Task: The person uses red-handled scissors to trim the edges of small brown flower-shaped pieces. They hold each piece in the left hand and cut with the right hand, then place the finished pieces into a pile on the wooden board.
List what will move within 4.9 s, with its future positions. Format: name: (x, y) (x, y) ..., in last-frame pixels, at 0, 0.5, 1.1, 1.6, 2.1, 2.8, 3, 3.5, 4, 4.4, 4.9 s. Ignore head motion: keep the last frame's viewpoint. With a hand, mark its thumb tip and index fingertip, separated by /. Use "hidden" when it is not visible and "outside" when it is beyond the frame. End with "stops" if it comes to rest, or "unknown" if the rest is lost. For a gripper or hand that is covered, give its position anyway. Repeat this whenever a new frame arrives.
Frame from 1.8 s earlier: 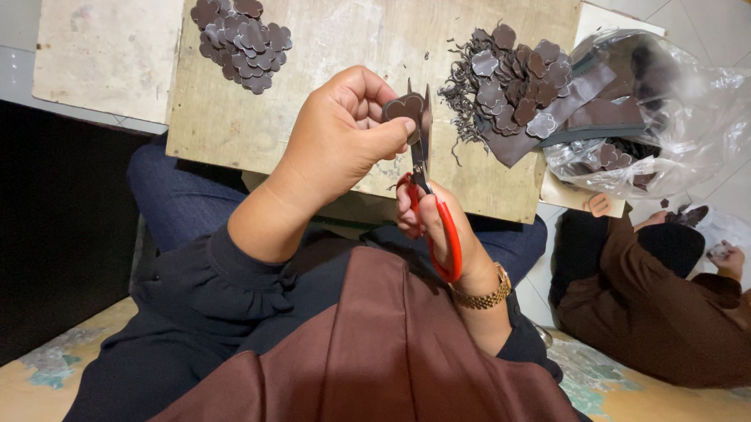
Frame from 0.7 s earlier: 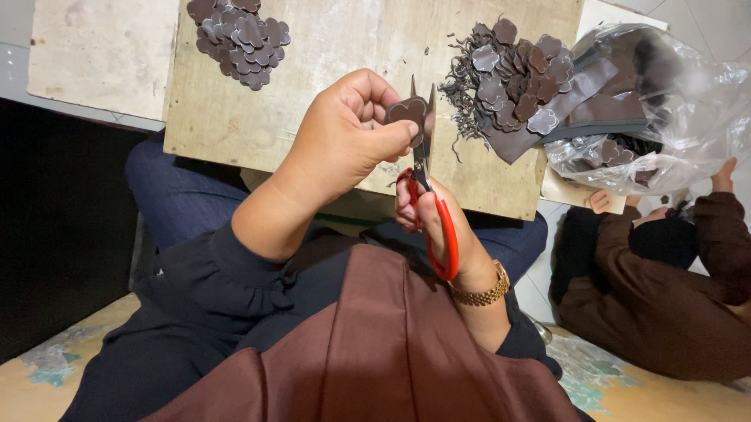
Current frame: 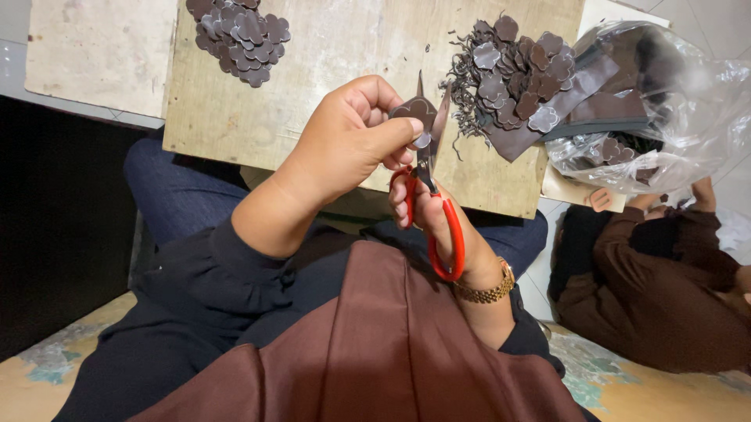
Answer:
brown flower-shaped piece: (414, 121) (415, 124) (413, 129) (413, 127) (418, 138) (422, 138) (425, 135) (424, 132) (409, 127) (402, 131) (402, 134)
left hand: (414, 124)/(404, 120) (415, 131)/(408, 125) (413, 135)/(407, 129) (412, 135)/(407, 129) (417, 141)/(415, 138) (418, 135)/(420, 138) (425, 127)/(427, 126) (424, 129)/(423, 127) (412, 124)/(411, 119) (406, 123)/(406, 133) (408, 123)/(405, 137)
right hand: (433, 195)/(395, 194) (432, 203)/(389, 184) (435, 206)/(394, 181) (436, 204)/(395, 174) (438, 208)/(392, 193) (444, 203)/(395, 181) (440, 191)/(401, 198) (440, 185)/(405, 199) (442, 187)/(412, 202) (426, 197)/(393, 195) (425, 194)/(398, 203)

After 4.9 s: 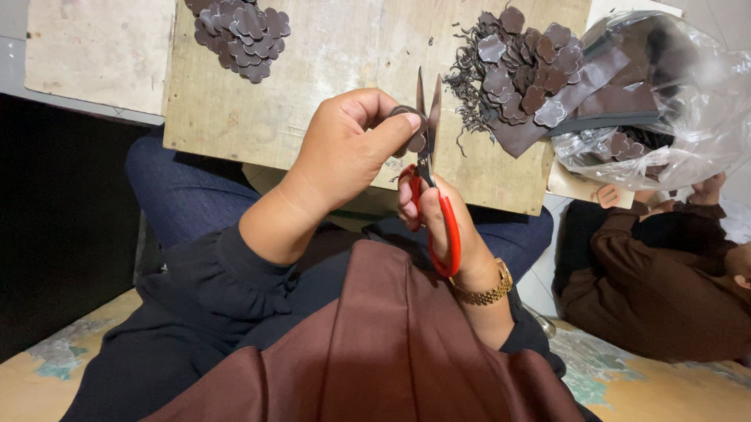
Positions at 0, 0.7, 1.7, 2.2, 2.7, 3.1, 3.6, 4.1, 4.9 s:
brown flower-shaped piece: (406, 129) (398, 116) (397, 109) (410, 102) (409, 109) (407, 109) (409, 102) (413, 111) (415, 116)
left hand: (412, 118)/(409, 133) (412, 120)/(412, 114) (408, 116)/(402, 105) (416, 111)/(419, 116) (415, 124)/(417, 127) (411, 124)/(416, 124) (402, 111)/(400, 127) (411, 124)/(395, 138) (414, 129)/(399, 143)

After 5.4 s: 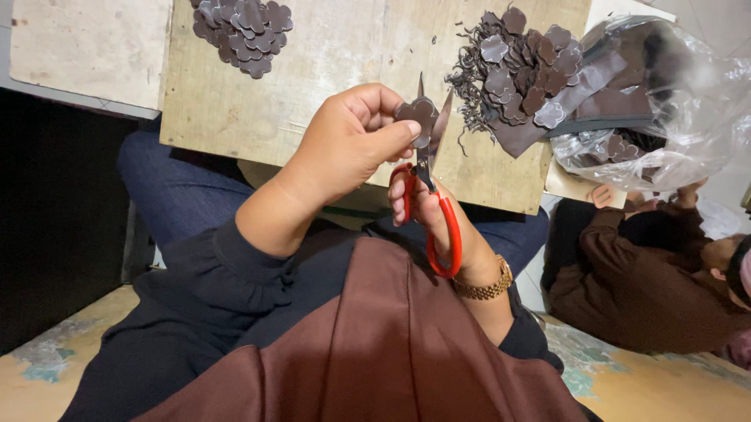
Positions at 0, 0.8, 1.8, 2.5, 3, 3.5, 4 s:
left hand: (412, 128)/(412, 123) (403, 121)/(405, 112) (413, 132)/(415, 127) (410, 135)/(412, 142) (412, 131)/(409, 135) (415, 126)/(411, 130) (408, 121)/(402, 124)
right hand: (432, 197)/(396, 187) (432, 191)/(398, 184) (435, 201)/(393, 190) (446, 202)/(393, 204) (433, 188)/(402, 200) (428, 183)/(404, 195) (429, 182)/(406, 196)

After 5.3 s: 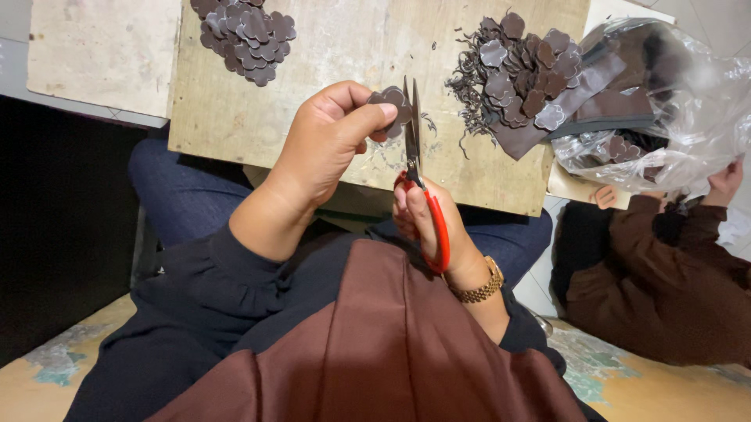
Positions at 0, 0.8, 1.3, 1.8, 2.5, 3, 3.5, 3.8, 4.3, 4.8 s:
brown flower-shaped piece: (391, 111) (401, 113) (399, 110) (399, 104) (402, 106) (400, 110) (402, 105) (404, 113) (403, 115) (405, 119)
left hand: (388, 109)/(383, 117) (401, 126)/(399, 133) (402, 122)/(398, 127) (396, 113)/(394, 127) (396, 113)/(395, 124) (393, 110)/(393, 119) (401, 120)/(393, 135) (402, 129)/(388, 144) (400, 128)/(398, 141) (400, 129)/(402, 129)
right hand: (414, 190)/(402, 208) (418, 186)/(395, 203) (420, 184)/(401, 205) (418, 187)/(397, 205) (422, 189)/(403, 205) (418, 191)/(402, 208) (417, 190)/(400, 204) (418, 195)/(397, 206) (415, 196)/(399, 209) (418, 200)/(389, 196)

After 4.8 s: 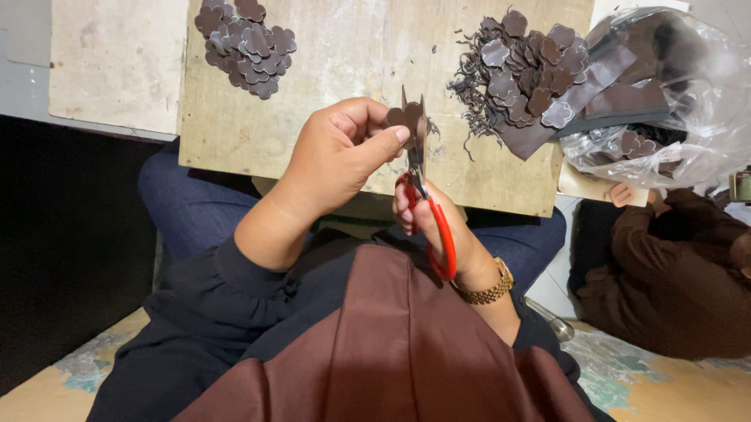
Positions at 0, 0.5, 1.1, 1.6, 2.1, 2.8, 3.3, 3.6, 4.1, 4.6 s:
brown flower-shaped piece: (406, 123) (414, 131) (411, 131) (412, 132) (407, 134) (408, 141) (402, 138) (398, 132) (395, 141) (388, 129)
left hand: (402, 133)/(404, 133) (409, 140)/(410, 143) (404, 139)/(404, 135) (405, 141)/(405, 135) (402, 143)/(402, 138) (409, 141)/(410, 138) (403, 140)/(405, 136) (399, 135)/(401, 128) (397, 149)/(378, 120) (388, 140)/(374, 113)
right hand: (422, 203)/(394, 200) (431, 208)/(394, 188) (431, 210)/(393, 194) (434, 217)/(393, 192) (433, 212)/(392, 183) (436, 215)/(396, 188) (430, 214)/(396, 211) (428, 214)/(397, 211) (428, 225)/(391, 209) (426, 216)/(399, 221)

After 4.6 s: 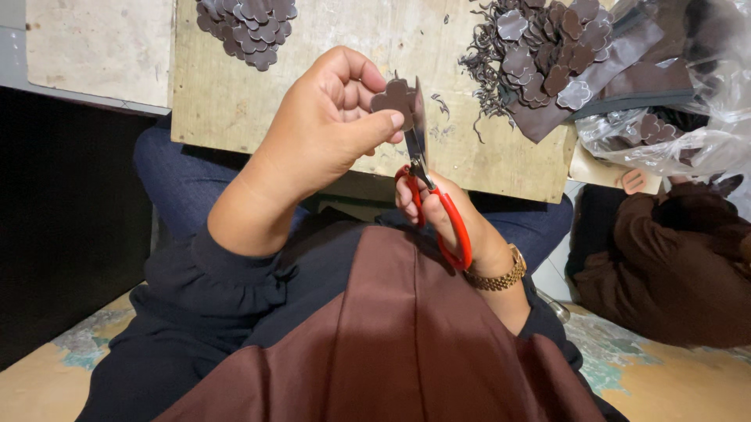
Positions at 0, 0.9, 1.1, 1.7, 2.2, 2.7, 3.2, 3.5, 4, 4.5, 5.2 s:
red-handled scissors: (420, 171) (418, 177) (419, 176) (419, 178) (427, 176) (430, 174) (431, 170) (430, 163) (434, 153) stops
brown flower-shaped piece: (395, 104) (396, 125) (396, 125) (402, 127) (413, 129) (414, 132) (415, 124) (419, 118) (426, 109) (422, 104) (407, 99)
left hand: (395, 117)/(381, 87) (395, 136)/(374, 103) (393, 134)/(371, 105) (399, 137)/(381, 109) (409, 130)/(403, 122) (412, 134)/(409, 123) (412, 123)/(413, 118) (418, 117)/(416, 115) (426, 108)/(423, 106) (421, 105)/(420, 99) (409, 89)/(412, 97)
right hand: (432, 199)/(403, 202) (438, 208)/(395, 194) (438, 206)/(403, 207) (435, 209)/(392, 197) (449, 210)/(393, 178) (443, 197)/(394, 172) (443, 191)/(404, 195) (440, 183)/(411, 194) (435, 167)/(412, 183) (438, 163)/(418, 184) (431, 166)/(416, 186)

